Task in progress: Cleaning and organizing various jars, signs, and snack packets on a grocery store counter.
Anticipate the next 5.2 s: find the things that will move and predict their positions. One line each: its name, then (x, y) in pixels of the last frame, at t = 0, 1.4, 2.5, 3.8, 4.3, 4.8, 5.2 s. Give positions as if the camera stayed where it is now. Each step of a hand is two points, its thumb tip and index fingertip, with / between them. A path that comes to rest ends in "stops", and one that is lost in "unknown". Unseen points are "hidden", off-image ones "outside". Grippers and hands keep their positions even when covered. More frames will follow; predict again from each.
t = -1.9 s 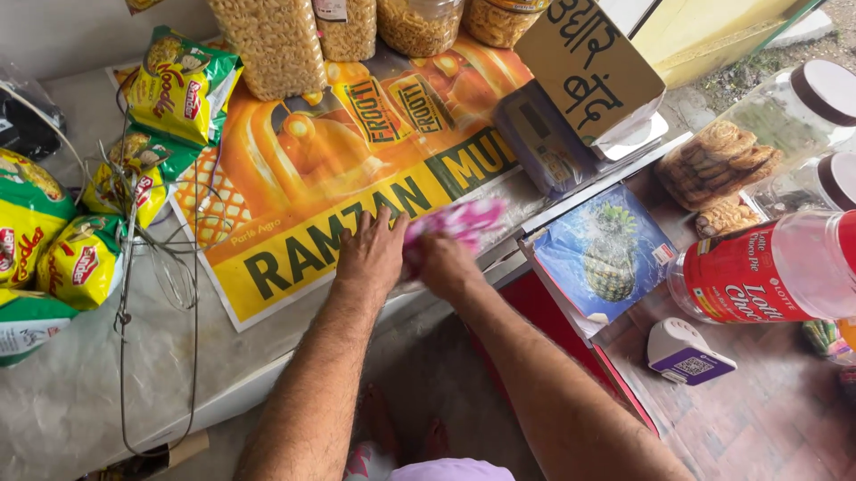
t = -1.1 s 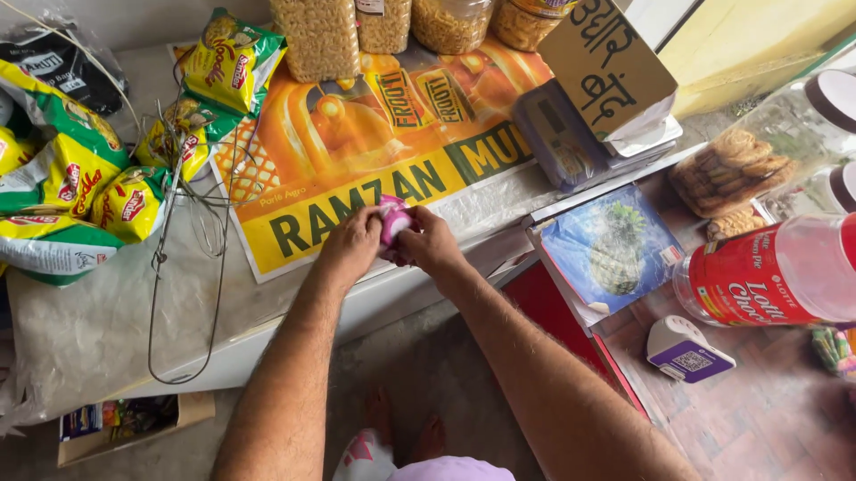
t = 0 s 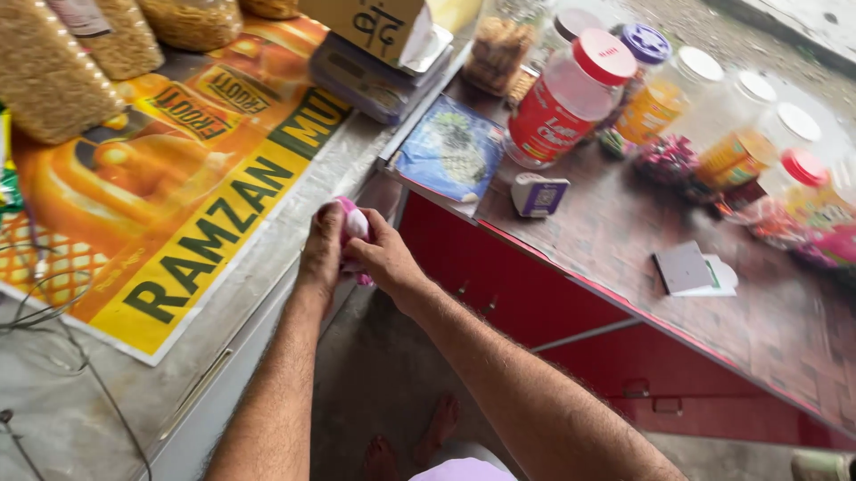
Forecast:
pink and white cloth: (353, 238) (704, 403) outside outside outside outside outside
left hand: (333, 203)/(346, 210) (700, 359)/(684, 357) outside outside outside outside outside
right hand: (347, 243)/(344, 220) (736, 397)/(709, 381) outside outside outside outside outside

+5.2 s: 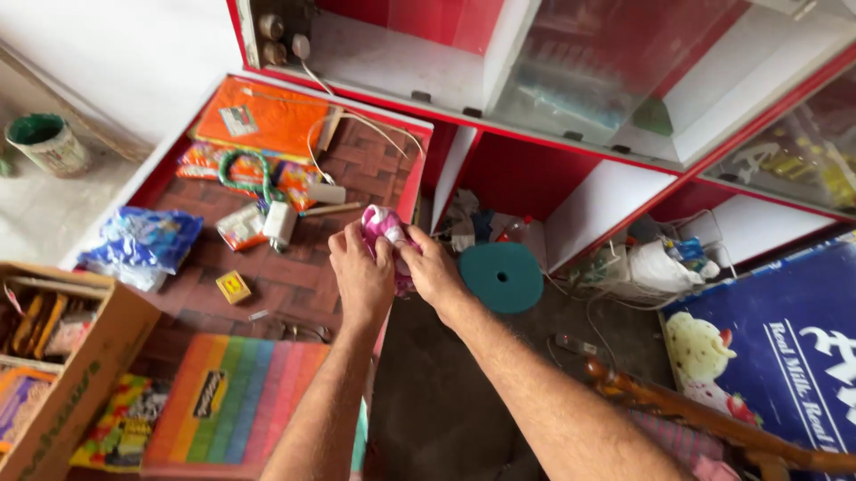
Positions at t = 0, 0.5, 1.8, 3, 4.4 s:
pink and white cloth: (385, 238) (397, 196) (433, 91) (434, 88) (439, 118)
white charger block: (280, 223) (280, 223) (280, 223) (280, 223) (386, 160)
strip of orange Bournvita sachets: (247, 170) (247, 170) (247, 170) (247, 170) (329, 134)
left hand: (381, 239)/(361, 220) (381, 167)/(365, 167) (418, 67)/(413, 59) (431, 111)/(414, 94) (401, 132)/(396, 116)
right hand: (395, 236)/(387, 234) (394, 170)/(388, 173) (431, 77)/(427, 105) (427, 80)/(433, 70) (447, 138)/(428, 114)

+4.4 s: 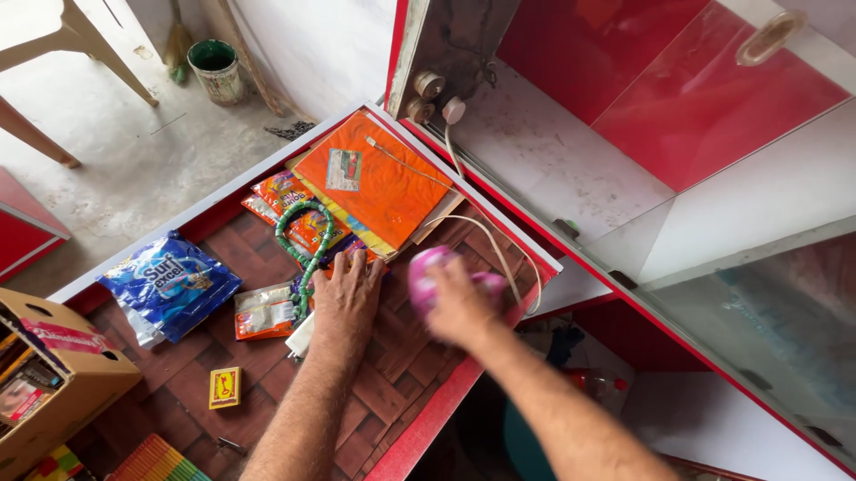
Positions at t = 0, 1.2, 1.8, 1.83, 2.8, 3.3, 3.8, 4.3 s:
pink and white cloth: (441, 281) (420, 293) (430, 301) (429, 301) (384, 290) (422, 195) (409, 234) (403, 243)
orange covered notebook: (373, 182) (373, 182) (370, 207) (369, 207) (351, 225) (357, 232) (349, 233) (346, 232)
stack of printed papers: hidden hidden hidden hidden (288, 229) (414, 275) (408, 290) (410, 291)
white charging cable: (468, 222) (468, 222) (468, 222) (468, 222) (468, 222) (413, 191) (489, 203) (496, 248)
green bead string: (306, 243) (286, 280) (282, 298) stops
white charger block: (302, 335) (296, 382) stops
small white roll: hidden (298, 329) (307, 348) stops
strip of orange Bournvita sachets: (305, 227) (286, 255) (284, 270) stops
clear and orange packet: (265, 311) (228, 333) (239, 339) stops
left hand: (368, 287)/(373, 265) (385, 293)/(352, 275) (376, 246)/(323, 258) (375, 245)/(325, 258) (344, 259)/(303, 266) (345, 256)/(297, 253) (374, 234)/(316, 236) (381, 230)/(303, 218)
right hand: (435, 312)/(430, 268) (415, 327)/(397, 294) (438, 321)/(427, 289) (439, 322)/(424, 291) (393, 274)/(395, 276) (436, 202)/(437, 193) (411, 235)/(414, 228) (412, 245)/(404, 237)

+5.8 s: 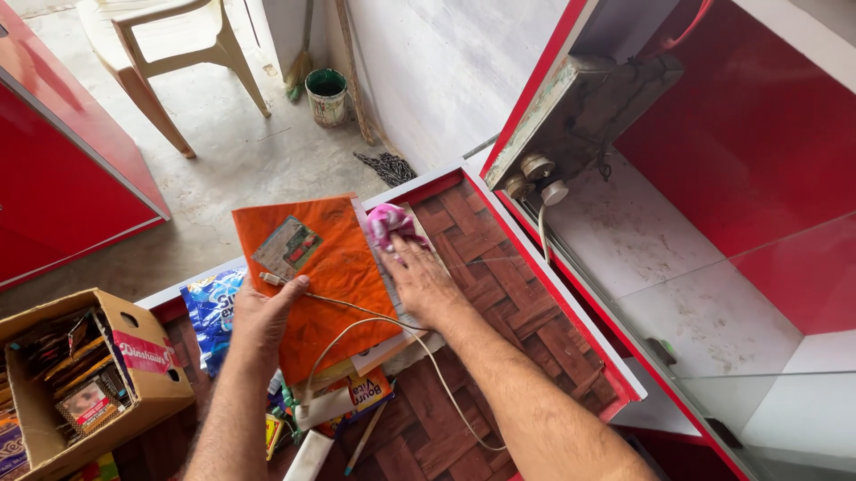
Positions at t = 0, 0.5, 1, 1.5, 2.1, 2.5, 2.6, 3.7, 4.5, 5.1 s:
pink and white cloth: (391, 227) (427, 211) (389, 232) (433, 231) (444, 227) (439, 249) (441, 248) (370, 248) (362, 243) (379, 241)
orange covered notebook: (316, 283) (288, 275) (291, 286) (298, 304) (377, 292) (401, 292) (403, 291) (323, 296) stops
stack of printed papers: (384, 345) (386, 304) (380, 333) (377, 354) (434, 352) (440, 367) (441, 366) (374, 373) (367, 375) (397, 365)
worn beige paper sheet: (417, 345) (447, 284) (438, 274) (428, 299) (426, 392) (426, 392) (426, 392) hidden hidden (421, 341)
white charging cable: (388, 321) (378, 320) (390, 343) (391, 349) (447, 331) (447, 322) (449, 321) (359, 323) (357, 318) (433, 331)
left hand: (306, 279)/(289, 255) (273, 277)/(261, 257) (277, 284)/(265, 262) (290, 296)/(278, 274) (367, 287)/(353, 270) (384, 287)/(346, 273) (384, 285)/(350, 273) (313, 287)/(274, 284) (304, 292)/(239, 274) (384, 284)/(381, 242)
right hand: (401, 276)/(386, 248) (421, 243)/(408, 232) (410, 265)/(383, 244) (444, 256)/(451, 221) (439, 225)/(455, 224) (428, 260)/(453, 237) (430, 261)/(455, 238) (374, 277)/(367, 240) (364, 273)/(349, 241) (396, 274)/(384, 249)

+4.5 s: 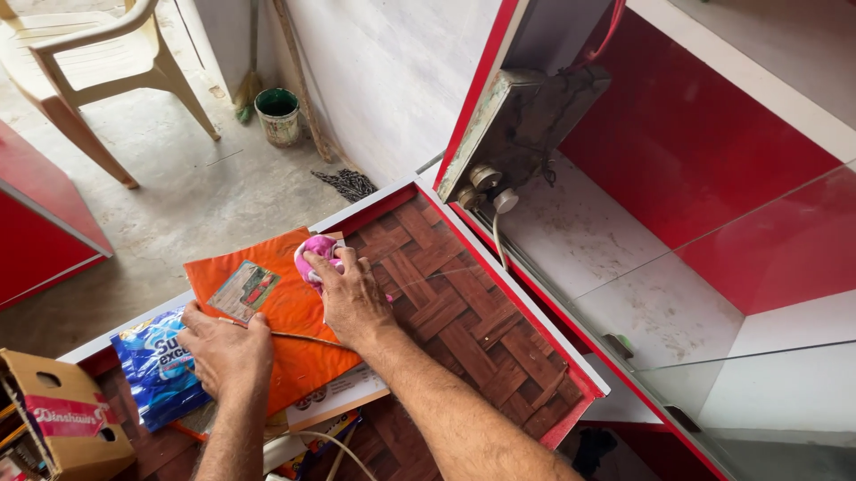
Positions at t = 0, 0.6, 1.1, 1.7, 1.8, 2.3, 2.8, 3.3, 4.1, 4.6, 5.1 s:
pink and white cloth: (318, 258) (338, 254) (395, 231) (428, 295) (398, 290) (379, 240) (317, 216) (342, 224) (391, 268) (421, 228) (448, 277)
stack of printed papers: (338, 395) (368, 380) (380, 384) (359, 253) stops
white charging cable: (314, 341) (393, 347) (446, 390) stops
left hand: (262, 316)/(187, 306) (346, 298)/(337, 255) (374, 325)/(363, 299) (374, 311)/(371, 288) (378, 312)/(376, 286) (384, 313)/(386, 283) (356, 292)/(351, 269) (352, 300)/(351, 275) (387, 250)/(364, 212) (401, 248)/(391, 223) (438, 267)/(434, 237)
right hand: (324, 290)/(305, 258) (360, 285)/(344, 261) (421, 259)/(405, 227) (425, 294)/(449, 261) (398, 299)/(392, 281) (423, 259)/(421, 246) (390, 266)/(379, 240) (370, 268)/(347, 239) (397, 238)/(377, 248) (469, 270)/(469, 269) (446, 242)/(435, 232)

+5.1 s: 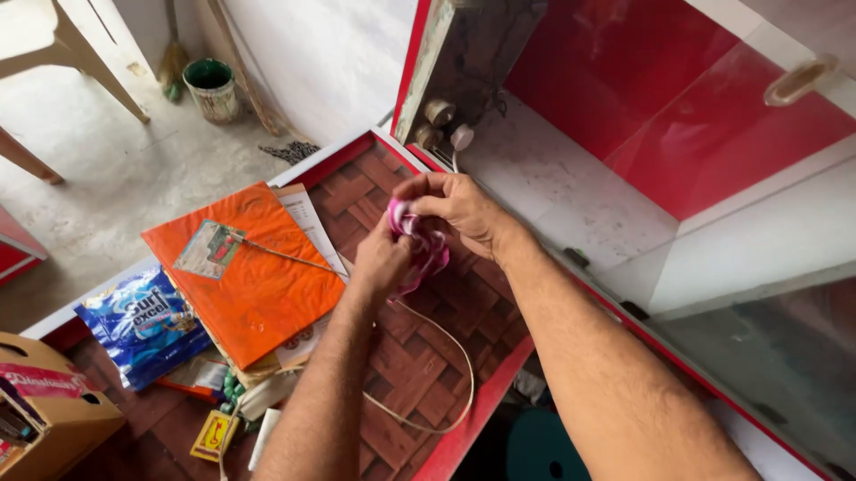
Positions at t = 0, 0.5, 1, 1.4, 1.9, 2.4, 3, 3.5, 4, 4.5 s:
pink and white cloth: (419, 243) (391, 226) (432, 253) (400, 294) (337, 265) (310, 272) (310, 278) (302, 256) (326, 204) (322, 243)
orange covered notebook: (243, 271) (243, 271) (243, 271) (243, 271) (204, 272) (179, 276) (200, 256) (247, 256) (290, 211) (315, 210)
stack of printed papers: (308, 227) (308, 227) (308, 227) (308, 227) (308, 227) (308, 227) (308, 227) (283, 333) (323, 297) (339, 292)
left hand: (409, 235)/(402, 206) (381, 243)/(368, 208) (370, 262)/(376, 248) (380, 259)/(381, 247) (284, 266)/(248, 233) (228, 267)/(145, 281) (236, 264)/(179, 246) (262, 260)/(249, 240) (294, 236)/(280, 205) (294, 251)/(257, 256)
right hand: (412, 207)/(400, 198) (418, 256)/(413, 255) (446, 286)/(449, 268) (399, 277)/(390, 261) (325, 245)/(340, 227) (288, 258)/(308, 245) (306, 255)/(285, 229) (299, 244)/(287, 225) (321, 195)/(328, 188) (310, 226)/(299, 207)

